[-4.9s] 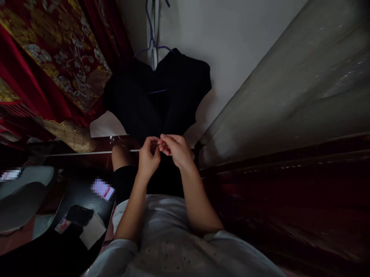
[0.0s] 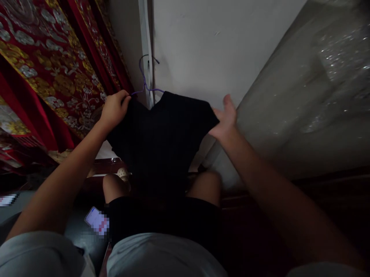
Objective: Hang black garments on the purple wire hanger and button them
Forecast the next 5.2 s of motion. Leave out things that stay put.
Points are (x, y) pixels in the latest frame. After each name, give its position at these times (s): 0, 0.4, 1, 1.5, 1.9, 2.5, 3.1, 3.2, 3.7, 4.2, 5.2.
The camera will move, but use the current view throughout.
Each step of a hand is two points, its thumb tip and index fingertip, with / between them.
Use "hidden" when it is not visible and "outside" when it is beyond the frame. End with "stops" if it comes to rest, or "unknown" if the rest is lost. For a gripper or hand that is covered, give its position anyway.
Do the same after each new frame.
black short-sleeved shirt: (159, 140) (152, 138) (128, 192) (160, 139) (156, 146) (159, 142) (161, 139) (162, 139) (160, 137) (158, 136) (162, 140)
purple wire hanger: (147, 91) (113, 89) (140, 133) (168, 65) (155, 91) (158, 95) stops
left hand: (129, 97)/(129, 101) (111, 98)/(113, 97) (169, 130)/(160, 140) (94, 96)/(100, 93) (148, 146)/(156, 128) (148, 134)/(150, 133) (157, 166)/(156, 158) (162, 173)/(161, 163) (160, 164)/(163, 165) (155, 145)/(156, 133) (160, 130)/(160, 123)
right hand: (228, 82)/(196, 105) (202, 85)/(166, 119) unknown

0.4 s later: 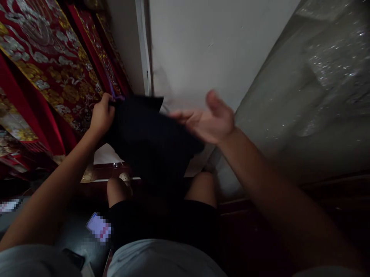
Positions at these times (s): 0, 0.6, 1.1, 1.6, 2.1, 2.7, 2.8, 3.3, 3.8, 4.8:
black short-sleeved shirt: (153, 142) (130, 195) (161, 143) (157, 150) (160, 146) (162, 143) (163, 143) (161, 142) (159, 141) (163, 145)
purple wire hanger: (116, 98) (141, 138) (166, 77) (155, 99) (158, 103) stops
left hand: (114, 105)/(116, 104) (169, 135)/(160, 145) (99, 105)/(104, 102) (149, 150)/(157, 133) (149, 139)/(151, 138) (158, 170)/(157, 162) (163, 177)/(163, 167) (162, 168)/(164, 169) (156, 150)/(157, 137) (161, 135)/(161, 128)

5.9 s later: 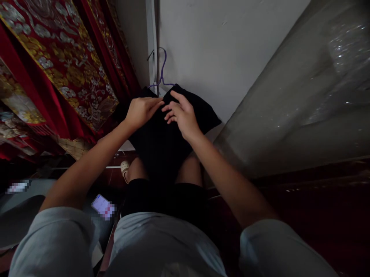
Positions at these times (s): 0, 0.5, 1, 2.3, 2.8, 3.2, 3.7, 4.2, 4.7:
black short-sleeved shirt: (163, 135) (165, 136) (167, 134) (174, 128) (173, 133) (143, 148) (140, 145) (154, 146) (167, 146)
left hand: (162, 101)/(162, 101) (164, 111)/(159, 113) (160, 107)/(158, 111) (155, 99)/(149, 96) (140, 101)/(140, 94) (129, 101)/(129, 102) (117, 128)/(117, 126) unknown
right hand: (164, 105)/(163, 99) (162, 107)/(166, 116) (160, 105)/(163, 110) (222, 70)/(220, 84) unknown

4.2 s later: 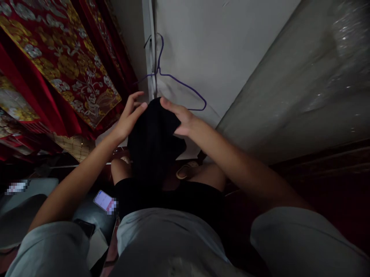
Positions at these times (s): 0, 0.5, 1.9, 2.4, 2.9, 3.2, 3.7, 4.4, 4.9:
black short-sleeved shirt: (155, 140) (167, 139) (174, 128) (169, 126) (169, 124) (137, 163) (156, 124) (166, 129) (161, 126)
purple wire hanger: (159, 78) (159, 78) (159, 78) (157, 71) (155, 47) (139, 116) (141, 69) (153, 73) (154, 75)
right hand: (152, 101)/(145, 116) (173, 107)/(164, 101) (220, 84)/(220, 93) (216, 71)/(192, 97) (173, 108)/(176, 116) (161, 128)/(162, 127) (184, 74)/(184, 86) (204, 77)/(203, 85) (200, 96)/(206, 88)

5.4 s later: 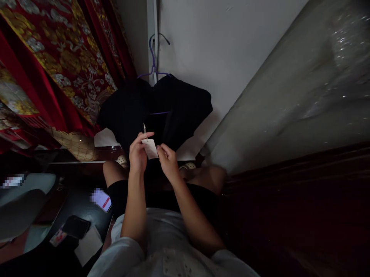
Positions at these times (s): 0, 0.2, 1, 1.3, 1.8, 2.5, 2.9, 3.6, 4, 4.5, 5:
black short-sleeved shirt: (157, 119) (157, 119) (162, 119) (161, 120) (160, 117) (165, 119) (167, 119) (161, 121) (159, 120) (161, 127) (160, 122)
left hand: (142, 138)/(150, 137) (156, 143)/(157, 135) (153, 133)/(133, 119) (158, 143)/(151, 136) (163, 144)/(155, 136) (168, 155)/(168, 148) (170, 149)/(170, 150) (172, 154)/(172, 153) (173, 154)/(176, 152) (166, 99)/(162, 98) (160, 85)/(156, 87)
right hand: (157, 145)/(160, 156) (159, 148)/(161, 157) (157, 156)/(159, 160) (163, 152)/(162, 147) (161, 151)/(164, 151) (168, 150)/(168, 155) (170, 145)/(169, 150) (166, 79)/(167, 89) (165, 113)/(164, 110) (165, 100)/(170, 94) (161, 86)/(168, 96)

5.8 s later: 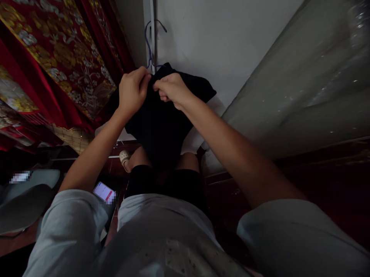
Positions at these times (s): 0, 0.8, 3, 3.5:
black short-sleeved shirt: (161, 115) (158, 112) (153, 134) (152, 132)
right hand: (148, 87)/(156, 89) (154, 116)/(156, 118) unknown

